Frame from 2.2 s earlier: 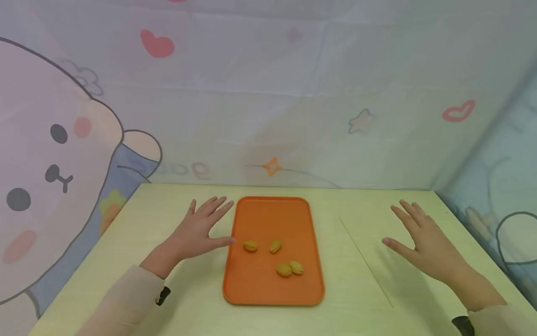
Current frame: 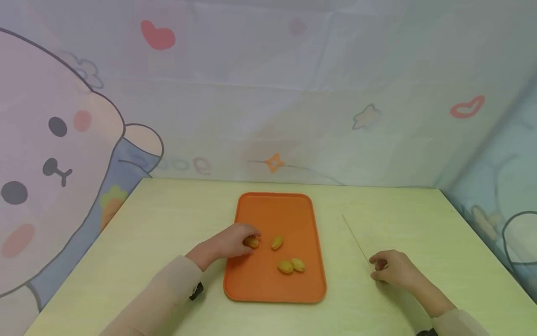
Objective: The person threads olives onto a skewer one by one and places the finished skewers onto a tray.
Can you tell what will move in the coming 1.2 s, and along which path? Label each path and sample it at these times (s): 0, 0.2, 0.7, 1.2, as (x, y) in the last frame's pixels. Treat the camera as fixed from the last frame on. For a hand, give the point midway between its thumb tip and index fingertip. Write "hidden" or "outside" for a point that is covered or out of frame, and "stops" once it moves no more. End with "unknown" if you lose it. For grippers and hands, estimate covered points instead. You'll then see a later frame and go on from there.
thin wooden skewer: (368, 258) (367, 258) (364, 255) (366, 241)
right hand: (363, 263) (363, 264) (366, 262) (366, 244)

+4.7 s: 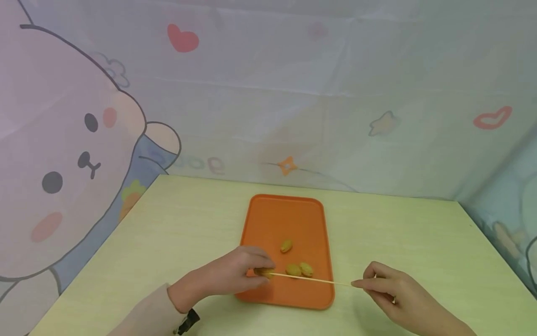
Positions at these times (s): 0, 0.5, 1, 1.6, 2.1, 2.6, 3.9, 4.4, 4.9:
thin wooden skewer: (326, 282) (324, 282) (320, 281) (316, 281) (313, 281) (311, 280) (304, 280) (300, 280) (298, 280)
yellow-green olive: (263, 272) (267, 272) (269, 274) (271, 274) (275, 275) (276, 275) (283, 276) (288, 278) (291, 279)
left hand: (271, 271) (274, 272) (276, 273) (278, 273) (282, 273) (282, 273) (289, 274) (292, 275) (297, 275)
right hand: (350, 279) (348, 280) (344, 279) (341, 280) (340, 279) (335, 278) (323, 279) (318, 280) (316, 278)

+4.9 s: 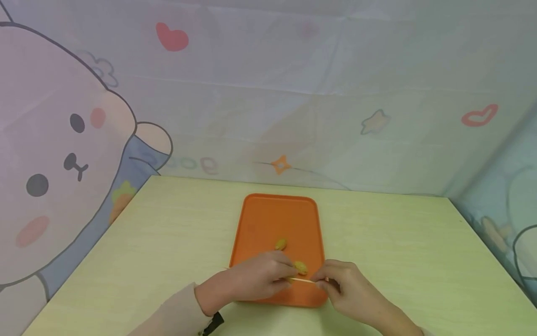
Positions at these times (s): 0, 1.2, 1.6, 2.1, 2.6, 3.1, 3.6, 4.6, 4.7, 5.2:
thin wooden skewer: (292, 279) (284, 279) (284, 279) (286, 280) (302, 262) (339, 261) (355, 264) stops
yellow-green olive: (285, 278) (294, 282) (295, 282) (298, 282) (316, 262) (355, 264) (372, 269) stops
left hand: (291, 274) (298, 279) (299, 278) (298, 280) (303, 261) (285, 243) (279, 237) (278, 240) (279, 242) (278, 245)
right hand: (310, 277) (305, 277) (303, 277) (308, 278) (324, 265) (363, 268) (379, 272) stops

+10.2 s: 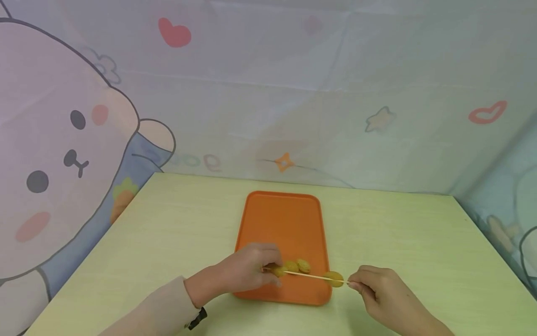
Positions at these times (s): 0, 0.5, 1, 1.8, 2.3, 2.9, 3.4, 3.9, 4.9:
thin wooden skewer: (315, 277) (312, 277) (309, 277) (304, 278) (303, 280) (302, 282) (305, 280) (318, 271) (358, 274)
yellow-green olive: (334, 279) (330, 279) (326, 278) (320, 280) (317, 282) (315, 283) (319, 281) (332, 273) (375, 278)
yellow-green olive: (277, 271) (280, 272) (283, 273) (289, 275) (292, 278) (293, 280) (298, 279) (311, 270) (350, 273)
left hand: (277, 274) (279, 275) (281, 276) (287, 278) (290, 281) (293, 283) (297, 280) (298, 268) (297, 260)
right hand: (340, 280) (335, 280) (332, 279) (326, 280) (324, 281) (322, 282) (327, 281) (340, 275) (384, 281)

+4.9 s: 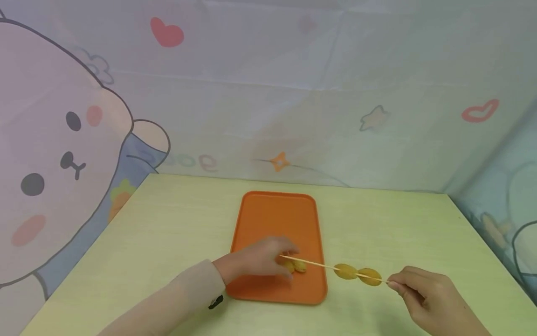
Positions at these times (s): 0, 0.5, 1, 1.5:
yellow-green olive: (288, 266) (288, 266) (286, 265) (276, 257)
left hand: (293, 260) (291, 262) (289, 264) (278, 256)

